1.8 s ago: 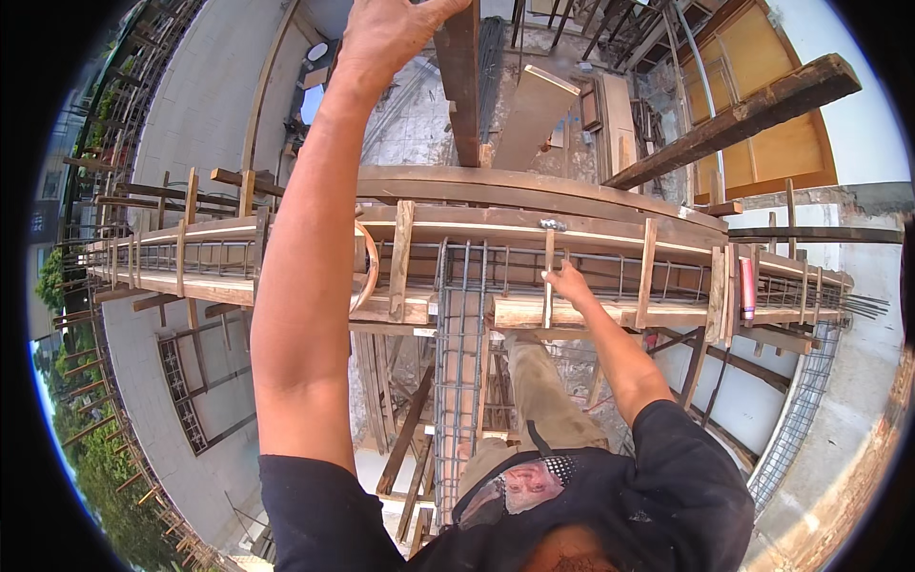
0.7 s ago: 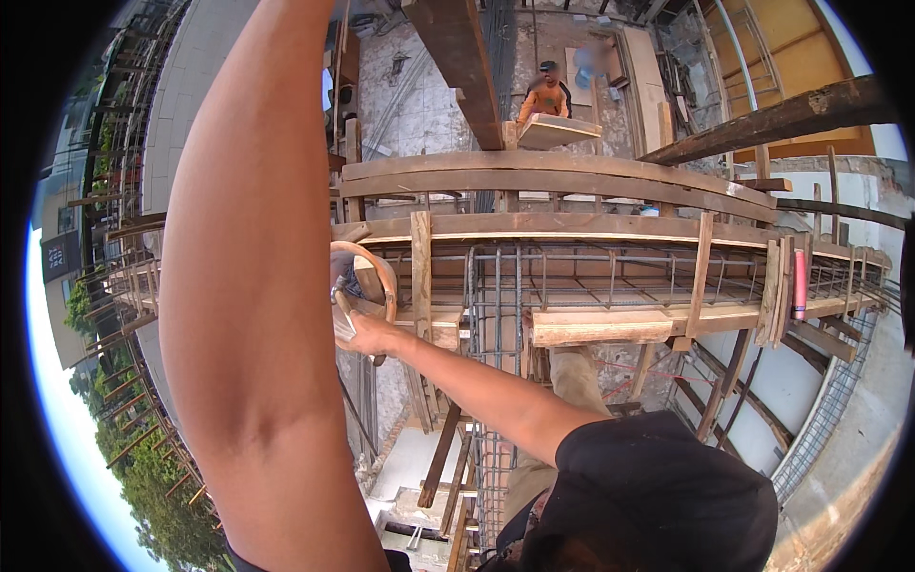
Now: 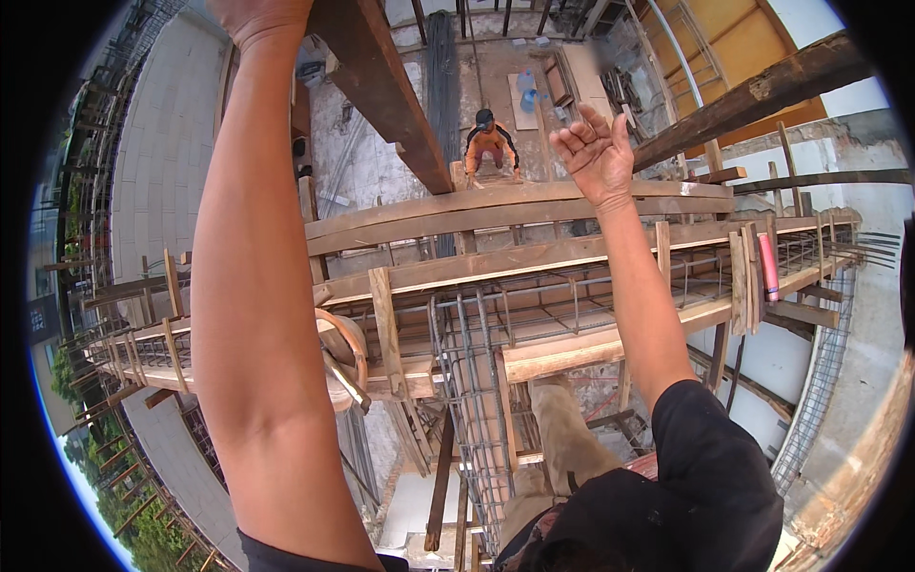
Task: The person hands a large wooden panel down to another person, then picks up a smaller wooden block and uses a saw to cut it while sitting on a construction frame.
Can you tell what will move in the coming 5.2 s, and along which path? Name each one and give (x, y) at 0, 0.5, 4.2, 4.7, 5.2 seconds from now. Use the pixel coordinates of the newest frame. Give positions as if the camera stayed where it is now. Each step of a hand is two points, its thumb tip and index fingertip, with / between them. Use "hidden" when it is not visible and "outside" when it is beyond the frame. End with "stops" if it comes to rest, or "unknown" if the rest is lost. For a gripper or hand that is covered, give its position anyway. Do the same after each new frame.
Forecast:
long wood-framed plywood panel: (493, 182) (493, 182) (489, 151) (491, 150) (487, 136)
right hand: (619, 119)/(574, 106) (542, 258)/(553, 236) (523, 169)/(542, 178) (521, 174)/(540, 184) (540, 185)/(567, 200)

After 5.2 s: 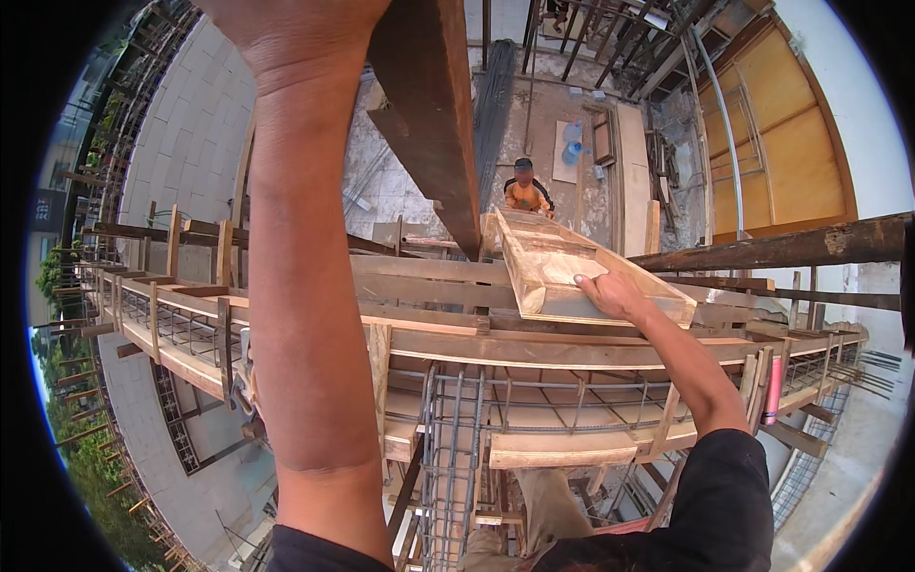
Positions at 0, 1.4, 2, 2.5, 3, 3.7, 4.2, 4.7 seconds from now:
long wood-framed plywood panel: (546, 240) (583, 558) (606, 369) (609, 295) (598, 275) (584, 340) (557, 402) (536, 416)
right hand: (575, 278)/(598, 297) outside outside outside/(530, 565) (642, 470)/(647, 459) (624, 482)/(631, 469) (609, 510)/(614, 498) (610, 501)/(613, 490)

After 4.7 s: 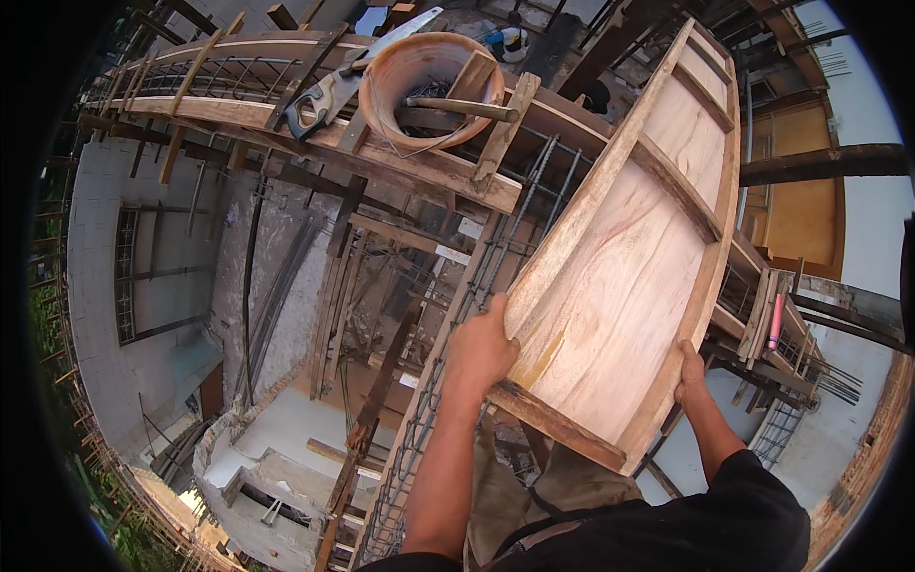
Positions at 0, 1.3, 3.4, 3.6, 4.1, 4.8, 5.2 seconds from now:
long wood-framed plywood panel: (675, 169) (655, 191) (652, 173) (658, 177) (642, 194) (554, 303) (577, 284)
left hand: (511, 338)/(499, 303) (414, 350)/(408, 312) (448, 396)/(426, 405) (451, 393)/(431, 401) (443, 436)/(427, 440) (352, 552)/(348, 551) (355, 552)/(344, 547)
right hand: (678, 342)/(670, 343) (605, 375)/(611, 367) (660, 233)/(671, 209) (632, 212)/(642, 196) (632, 226)/(635, 211) (537, 376)/(561, 351) (531, 396)/(534, 362)

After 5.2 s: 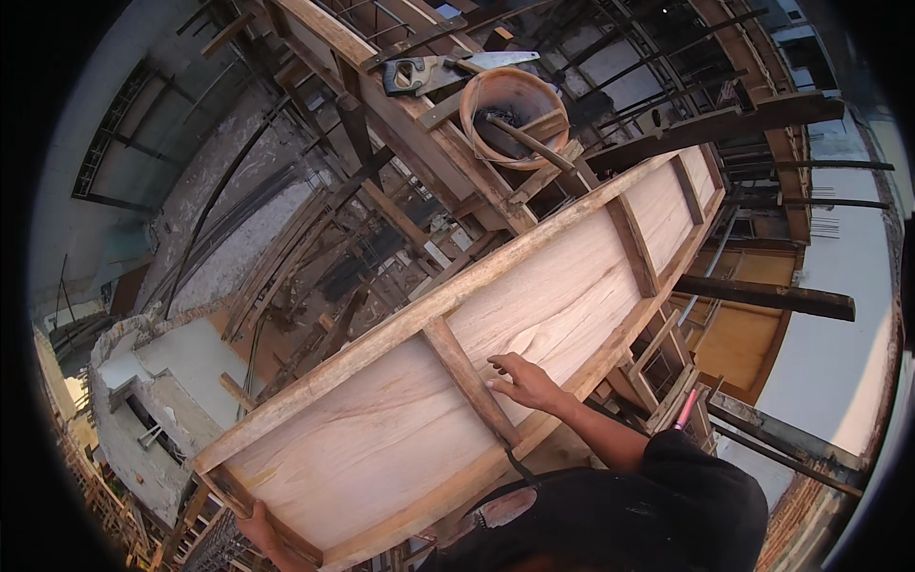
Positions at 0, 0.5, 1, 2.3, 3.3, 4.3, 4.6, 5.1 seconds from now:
long wood-framed plywood panel: (550, 307) (547, 301) (557, 289) (529, 306) (444, 394) (370, 372) (372, 348) (353, 371)
left hand: (258, 502)/(246, 496) (244, 479)/(234, 480) (315, 416)/(280, 412) (406, 328)/(393, 311) (318, 393)/(303, 366) (460, 465)/(410, 450) (476, 475)/(427, 462) (464, 508)/(403, 494)
right hand: (491, 383)/(497, 359) (591, 354)/(601, 333) (584, 399)/(577, 359) (593, 365)/(593, 362) (578, 447)/(562, 429) (625, 287)/(625, 252) (646, 269)/(651, 255) (650, 266)/(656, 264)

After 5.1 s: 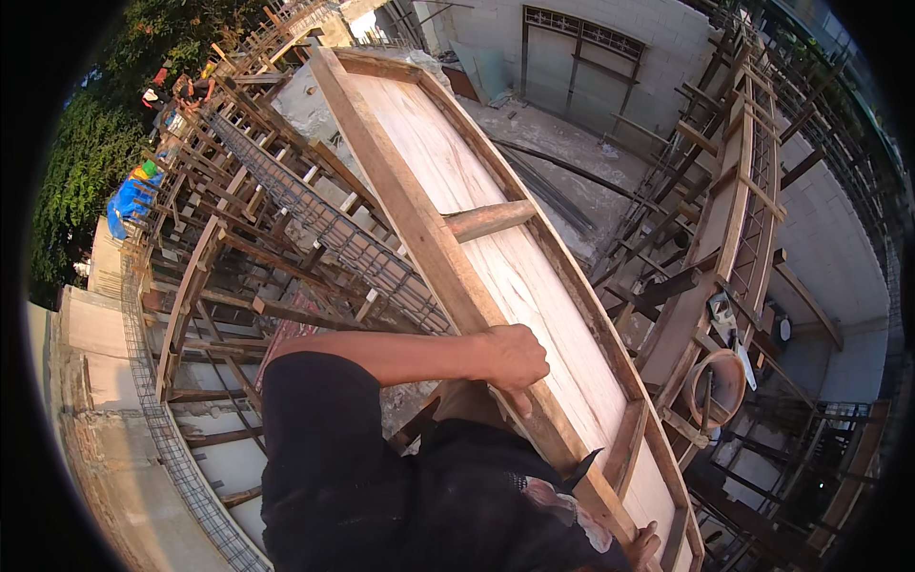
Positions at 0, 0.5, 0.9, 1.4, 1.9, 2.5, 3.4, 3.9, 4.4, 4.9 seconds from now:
long wood-framed plywood panel: (550, 326) (501, 327) (470, 331) (454, 337) (453, 330) (447, 335) (376, 245) stops
left hand: (518, 416)/(513, 370) (486, 352)/(432, 305) (443, 323)/(403, 308) (431, 327)/(400, 321) (500, 407)/(481, 377) (496, 407)/(475, 378) (384, 248)/(364, 253) (458, 361)/(453, 333) (455, 362)/(436, 334) (465, 355)/(443, 332)
right hand: (641, 523)/(639, 531) (659, 507)/(631, 525) (623, 475)/(613, 499) (598, 467)/(599, 490) (612, 461)/(614, 476) (664, 509)/(663, 518) (546, 399)/(559, 428) (538, 401)/(551, 431) (610, 464)/(619, 463) (634, 508)/(658, 487)

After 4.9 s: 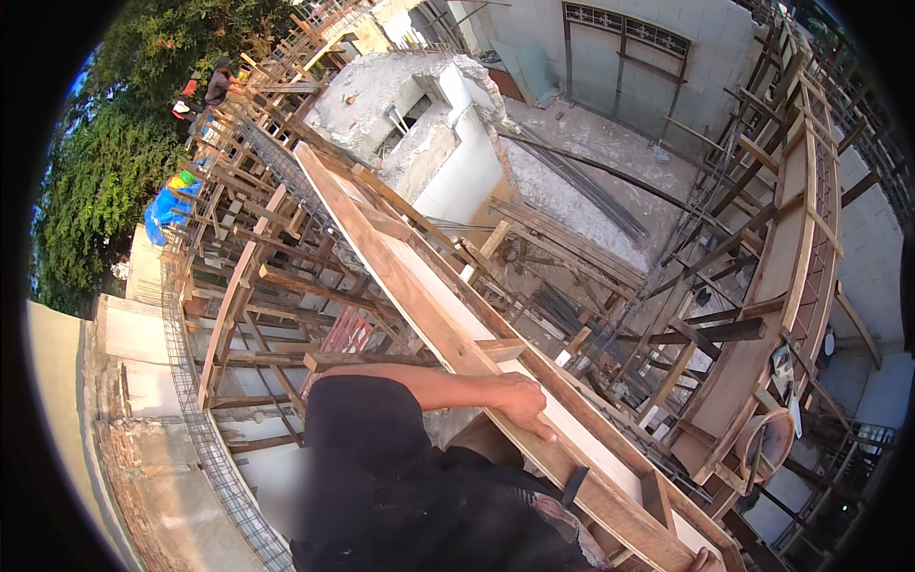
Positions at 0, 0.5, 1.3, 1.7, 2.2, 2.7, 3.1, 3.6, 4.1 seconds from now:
long wood-framed plywood panel: (446, 303) (430, 272) (535, 354) (549, 359) (564, 368) (434, 286) (430, 274) (498, 330) (523, 323)
left hand: (548, 443)/(524, 409) (528, 392)/(490, 375) (470, 316)/(453, 315) (544, 436)/(555, 403) (555, 449)/(546, 416) (534, 426)/(521, 396) (539, 419)/(523, 390) (493, 373)/(476, 350) (493, 350)/(485, 330)
right hand: (675, 564)/(700, 548) (690, 532)/(705, 519) (625, 457)/(628, 481) (616, 447)/(619, 472) (746, 546)/(752, 550) (750, 543)/(745, 545) (744, 554)/(741, 555) (720, 536)/(718, 537) (695, 498)/(691, 501)

